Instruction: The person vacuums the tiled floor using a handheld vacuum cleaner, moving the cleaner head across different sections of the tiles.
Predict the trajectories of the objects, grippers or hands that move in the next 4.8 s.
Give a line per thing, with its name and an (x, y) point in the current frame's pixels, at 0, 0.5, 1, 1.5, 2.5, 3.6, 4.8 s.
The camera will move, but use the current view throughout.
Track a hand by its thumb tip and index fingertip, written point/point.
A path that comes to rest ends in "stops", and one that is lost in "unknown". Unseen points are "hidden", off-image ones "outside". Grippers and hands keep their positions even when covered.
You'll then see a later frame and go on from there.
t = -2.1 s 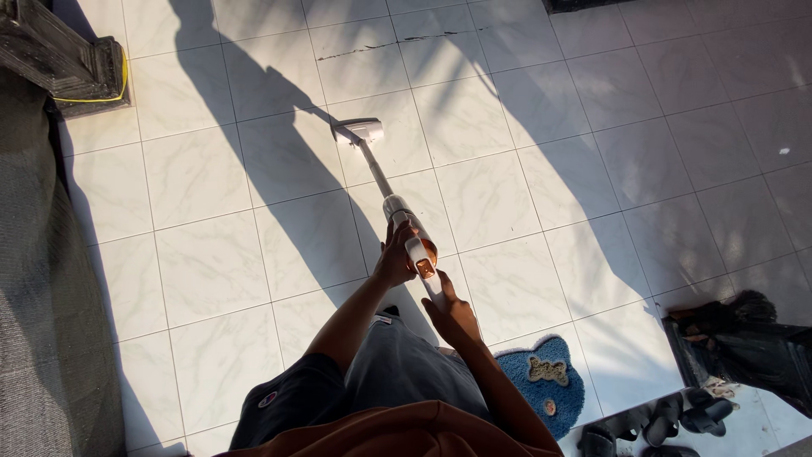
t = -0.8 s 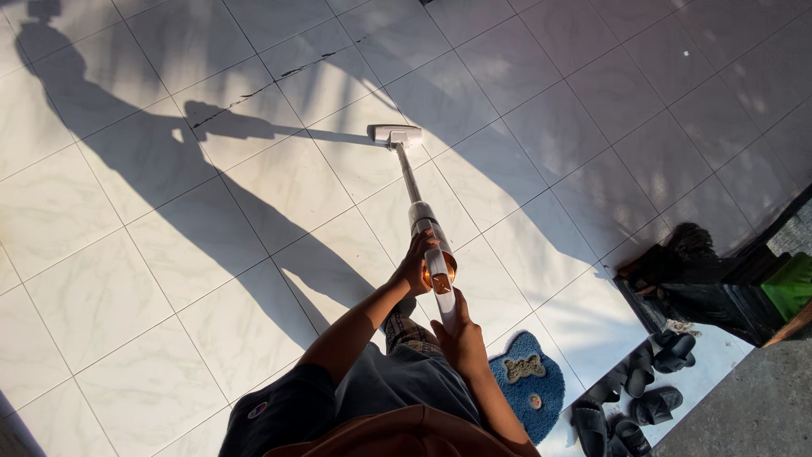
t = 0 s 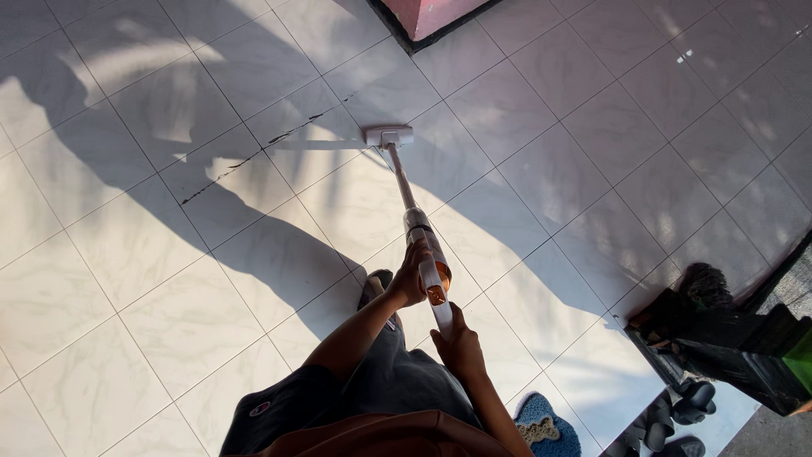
white stick vacuum cleaner: (416, 222) (430, 169) (528, 205) (631, 222) (736, 131) outside outside
left hand: (435, 286)/(432, 248) (439, 247)/(449, 206) (508, 282)/(529, 240) (580, 281)/(620, 253) (660, 174)/(706, 149) (748, 144)/(794, 126) outside
right hand: (433, 331)/(450, 299) (445, 273)/(467, 252) (500, 310)/(533, 300) (586, 292)/(619, 295) (682, 150)/(720, 161) (788, 127)/outside outside

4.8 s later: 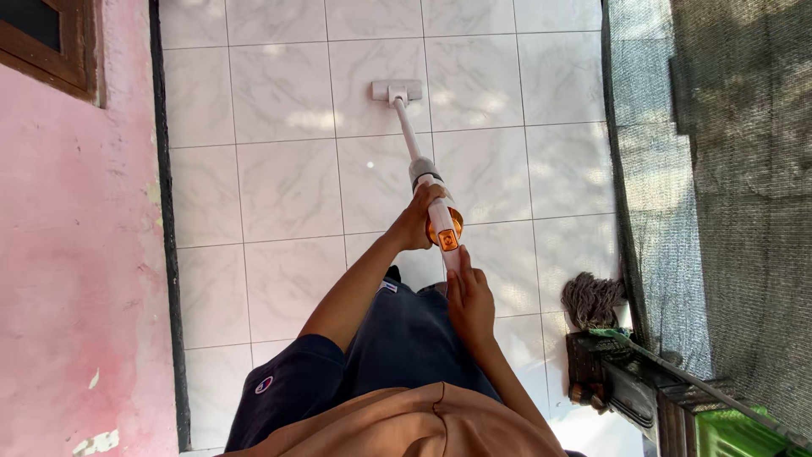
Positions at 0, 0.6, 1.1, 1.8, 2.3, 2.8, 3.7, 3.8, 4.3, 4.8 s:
white stick vacuum cleaner: (422, 171) (419, 54) outside outside outside outside outside outside outside outside
left hand: (433, 242)/(442, 197) (437, 128)/(438, 84) (440, 70)/(442, 18) outside outside outside outside outside outside outside
right hand: (449, 275)/(464, 247) (451, 142)/(460, 116) (457, 67)/(465, 40) outside outside outside outside outside outside outside

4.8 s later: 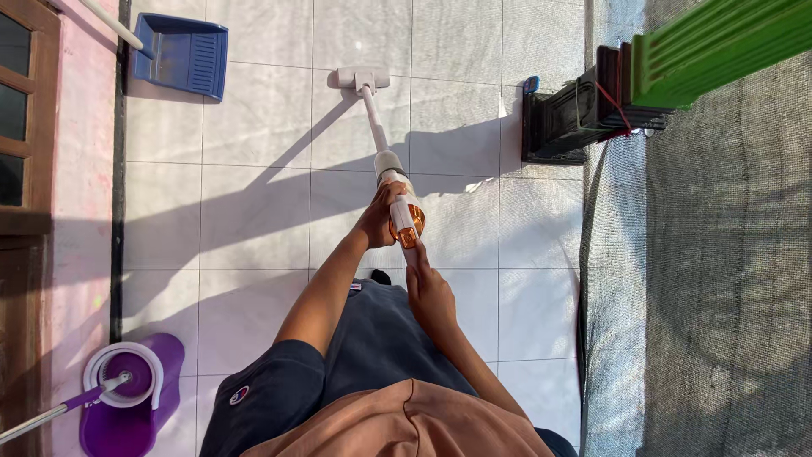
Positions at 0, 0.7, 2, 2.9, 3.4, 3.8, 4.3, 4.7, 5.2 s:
white stick vacuum cleaner: (388, 165) (366, 21) (383, 151) (386, 106) (383, 21) (392, 53) (403, 154) (401, 145) (382, 56)
left hand: (403, 231)/(403, 190) (376, 109)/(378, 57) (398, 229)/(401, 183) (388, 195)/(392, 148) (380, 118)/(383, 64) (394, 143)/(397, 95) (419, 238)/(421, 188) (415, 228)/(421, 185) (386, 148)/(389, 102)
right hand: (410, 269)/(421, 235) (370, 121)/(387, 89) (396, 262)/(415, 228) (380, 220)/(399, 191) (368, 118)/(387, 93) (391, 154)/(408, 131) (427, 273)/(444, 241) (421, 264)/(438, 237) (379, 156)/(396, 131)

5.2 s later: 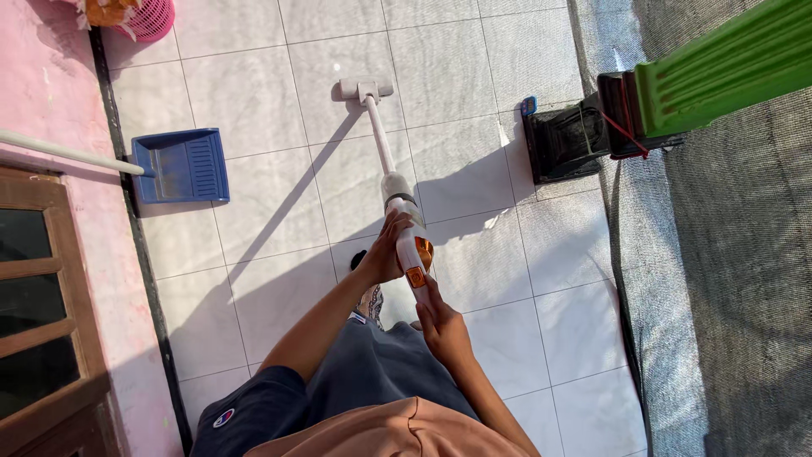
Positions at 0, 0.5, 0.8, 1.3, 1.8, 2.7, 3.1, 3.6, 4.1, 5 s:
white stick vacuum cleaner: (396, 188) (386, 179) (410, 242) (433, 304) (402, 225) (405, 231) (447, 322) (447, 314) (406, 215) (408, 264)
left hand: (414, 264)/(411, 225) (410, 252)/(399, 204) (432, 302)/(431, 265) (457, 377)/(456, 339) (421, 298)/(416, 261) (422, 300)/(416, 248) (473, 372)/(480, 359) (474, 387)/(484, 357) (413, 279)/(424, 253) (426, 322)/(433, 296)
right hand: (419, 304)/(428, 270) (411, 288)/(422, 253) (450, 356)/(459, 318) (478, 439)/(487, 396) (424, 345)/(436, 310) (431, 344)/(446, 305) outside/(513, 415) (492, 449)/(513, 416) (420, 337)/(438, 305) (441, 389)/(458, 349)

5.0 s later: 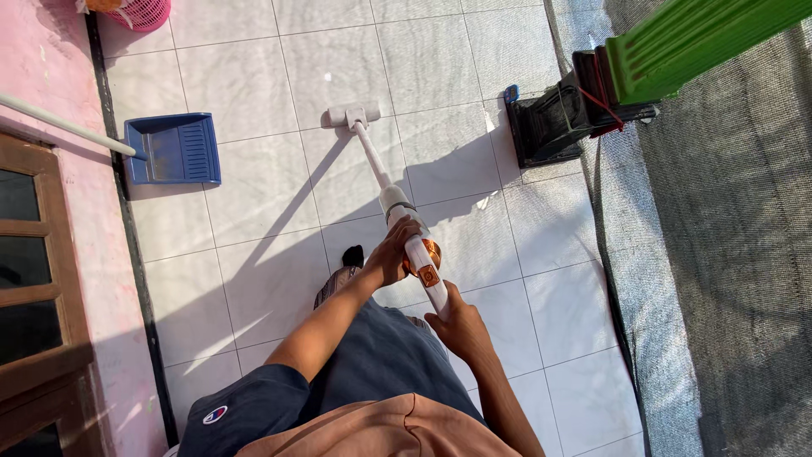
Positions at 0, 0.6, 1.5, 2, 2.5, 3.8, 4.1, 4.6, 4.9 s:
white stick vacuum cleaner: (393, 199) (396, 249) (362, 134) (393, 178) (421, 248) (374, 145) (379, 194) (397, 280) (393, 266)
left hand: (412, 264)/(418, 232) (416, 308)/(427, 282) (377, 206)/(382, 175) (409, 248)/(415, 213) (438, 311)/(446, 281) (387, 215)/(393, 182) (396, 260)/(400, 231) (419, 341)/(429, 315) (414, 330)/(430, 302)
right hand: (426, 316)/(443, 280) (427, 371)/(445, 334) (376, 242)/(394, 223) (416, 287)/(436, 261) (445, 366)/(463, 335) (388, 253)/(403, 235) (401, 308)/(416, 280) (429, 412)/(446, 382) (428, 396)/(443, 366)

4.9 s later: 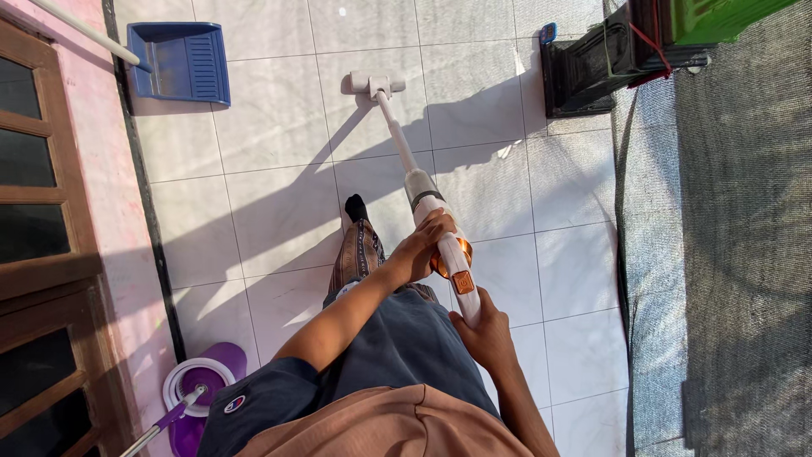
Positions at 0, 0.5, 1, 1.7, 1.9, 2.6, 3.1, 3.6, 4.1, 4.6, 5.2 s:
white stick vacuum cleaner: (420, 185) (393, 82) (390, 64) (440, 175) (439, 179) (408, 80) (401, 28) outside outside outside (407, 1)
left hand: (435, 257)/(455, 226) (403, 162)/(415, 128) (403, 148)/(412, 113) (458, 239)/(469, 206) (460, 243)/(469, 212) (418, 157)/(430, 121) (419, 113)/(425, 62) (413, 83)/(423, 35) outside outside (424, 91)/(432, 44)
right hand: (449, 315)/(466, 288) (411, 207)/(427, 186) (409, 183)/(424, 159) (465, 292)/(488, 257) (469, 295)/(486, 264) (426, 196)/(440, 175) (417, 143)/(438, 120) (416, 114)/(433, 94) (442, 14)/outside (450, 16)/outside (430, 118)/(449, 97)

